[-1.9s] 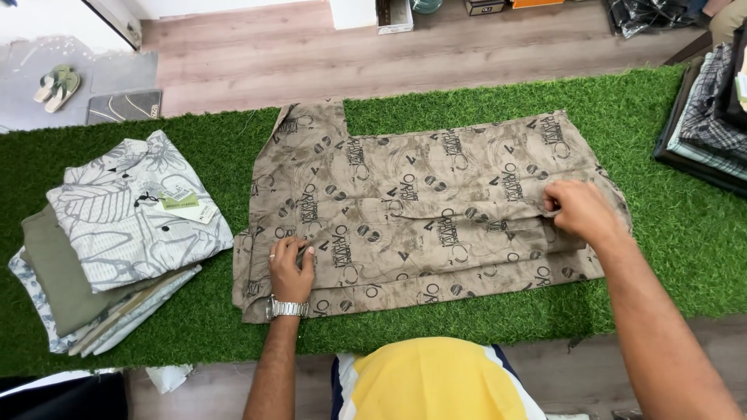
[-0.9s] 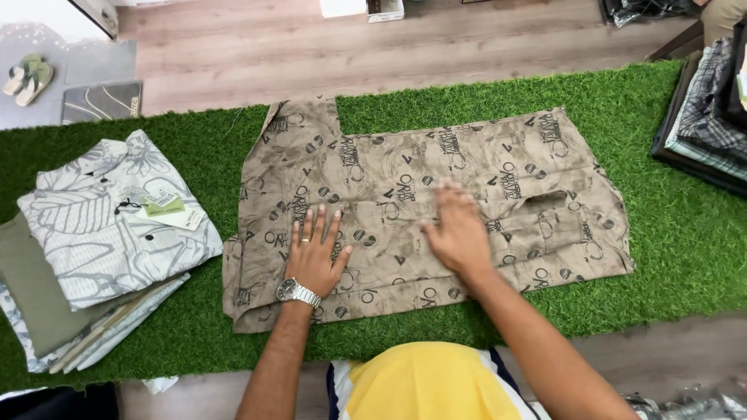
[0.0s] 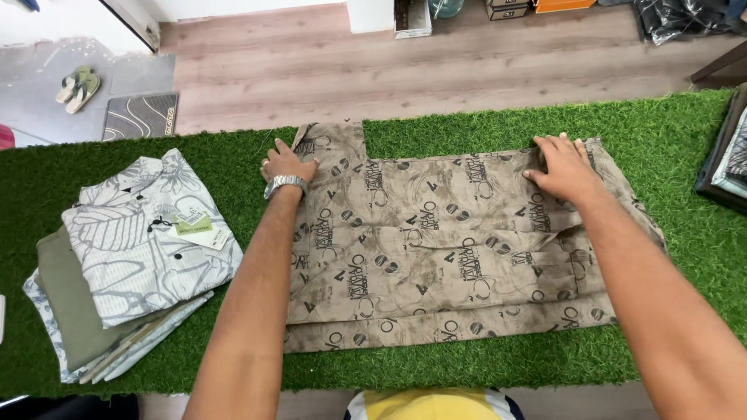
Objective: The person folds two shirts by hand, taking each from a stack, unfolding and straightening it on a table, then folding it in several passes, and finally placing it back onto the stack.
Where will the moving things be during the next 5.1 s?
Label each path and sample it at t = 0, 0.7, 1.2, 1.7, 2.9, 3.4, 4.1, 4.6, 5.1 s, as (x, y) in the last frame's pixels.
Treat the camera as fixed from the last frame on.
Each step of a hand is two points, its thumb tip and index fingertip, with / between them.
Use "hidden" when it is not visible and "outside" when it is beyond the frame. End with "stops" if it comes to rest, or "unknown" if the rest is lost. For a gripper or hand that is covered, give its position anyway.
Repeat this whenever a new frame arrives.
brown printed shirt: (441, 243) (451, 288) (455, 288) (453, 287) (459, 307) (454, 303) (454, 308) stops
left hand: (316, 161)/(279, 144) (293, 301)/(294, 292) (372, 270)/(355, 237) (374, 271)/(351, 237) (345, 271)/(359, 255) (354, 319)/(343, 315) (336, 335)/(331, 316) (410, 391)/(402, 388) (359, 335)/(377, 313)
right hand: (526, 171)/(540, 140) (596, 286)/(580, 279) (382, 280)/(392, 240) (568, 233)/(609, 213) (470, 271)/(457, 260) (389, 347)/(397, 336) (417, 343)/(411, 323) (418, 348)/(413, 322) (438, 382)/(430, 342)

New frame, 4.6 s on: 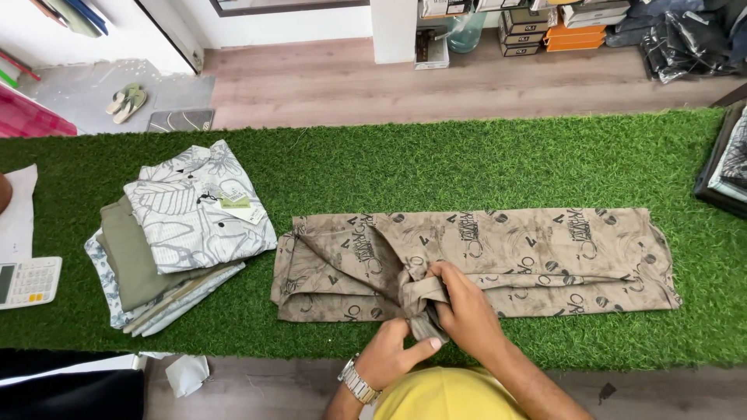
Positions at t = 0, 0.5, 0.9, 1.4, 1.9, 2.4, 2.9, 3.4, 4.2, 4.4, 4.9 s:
left hand: (431, 331)/(423, 334) (387, 284)/(404, 264) (361, 274)/(373, 255) (373, 272)/(379, 259) (389, 267)/(387, 263) (397, 260)/(392, 256) (401, 257)/(394, 257) (392, 249)/(382, 250) (398, 251)/(389, 232) (384, 245)/(381, 224) (412, 277)/(398, 246)
right hand: (439, 293)/(435, 270) (457, 317)/(451, 277) (491, 307)/(491, 290) (505, 311)/(498, 265) (545, 268)/(546, 263) (566, 262)/(566, 254) (503, 310)/(508, 269) (529, 279)/(532, 286) (565, 260)/(564, 243) (591, 255)/(578, 240) (628, 239)/(621, 232)

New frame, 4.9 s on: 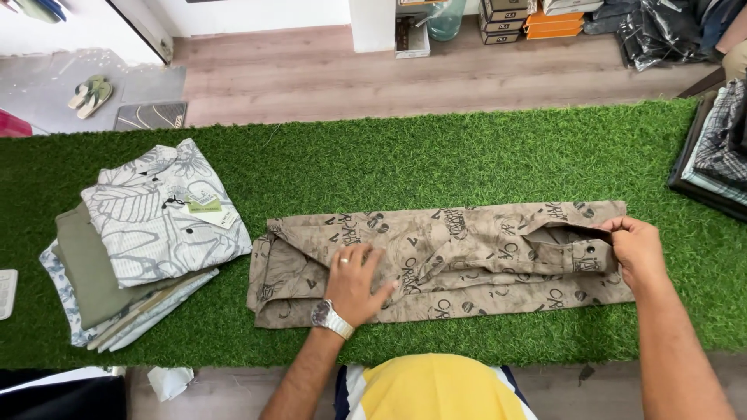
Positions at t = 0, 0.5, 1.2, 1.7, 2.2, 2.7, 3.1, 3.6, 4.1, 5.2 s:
brown printed shirt: (449, 264) (451, 262) (438, 262) (445, 257) (448, 260) (448, 256) (429, 257) (391, 261) (392, 262) (441, 266)
left hand: (393, 280)/(378, 247) (380, 319)/(366, 284) (381, 309)/(378, 286) (373, 271)/(363, 246) (387, 256)/(370, 222) (376, 258)/(374, 242) (503, 247)/(494, 226) (427, 228)/(457, 230) (429, 256)/(412, 228) (454, 271)/(433, 236)
right hand: (607, 234)/(600, 228) (601, 231)/(594, 229) (568, 232)/(569, 227) (393, 252)/(399, 235) (545, 220)/(586, 202) (581, 219)/(622, 209) (584, 229)/(613, 228) (474, 244)/(483, 221) (462, 232)/(479, 201) (548, 252)/(564, 246)

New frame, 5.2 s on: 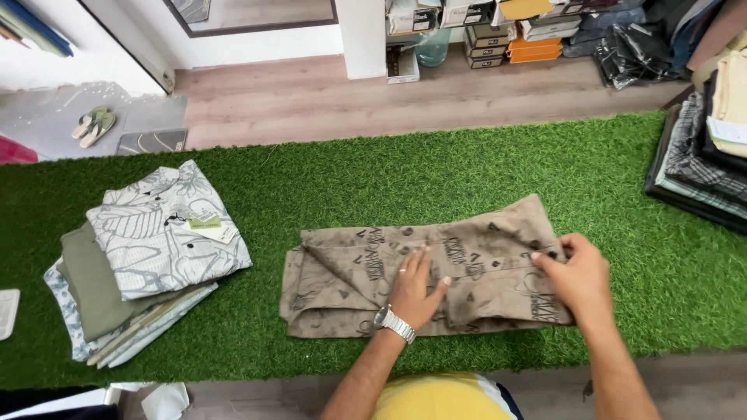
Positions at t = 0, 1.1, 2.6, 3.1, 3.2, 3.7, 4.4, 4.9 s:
brown printed shirt: (434, 274) (417, 272) (432, 267) (475, 272) (518, 270) outside outside outside
left hand: (447, 278)/(426, 246) (377, 281)/(365, 255) (395, 268)/(387, 249) (429, 266)/(432, 251) (466, 262)/(474, 242) outside outside (741, 123)/(730, 125)
right hand: (534, 257)/(549, 251) (459, 275)/(478, 261) (460, 260)/(465, 259) (510, 295)/(514, 281) (555, 293)/(559, 280) outside outside outside

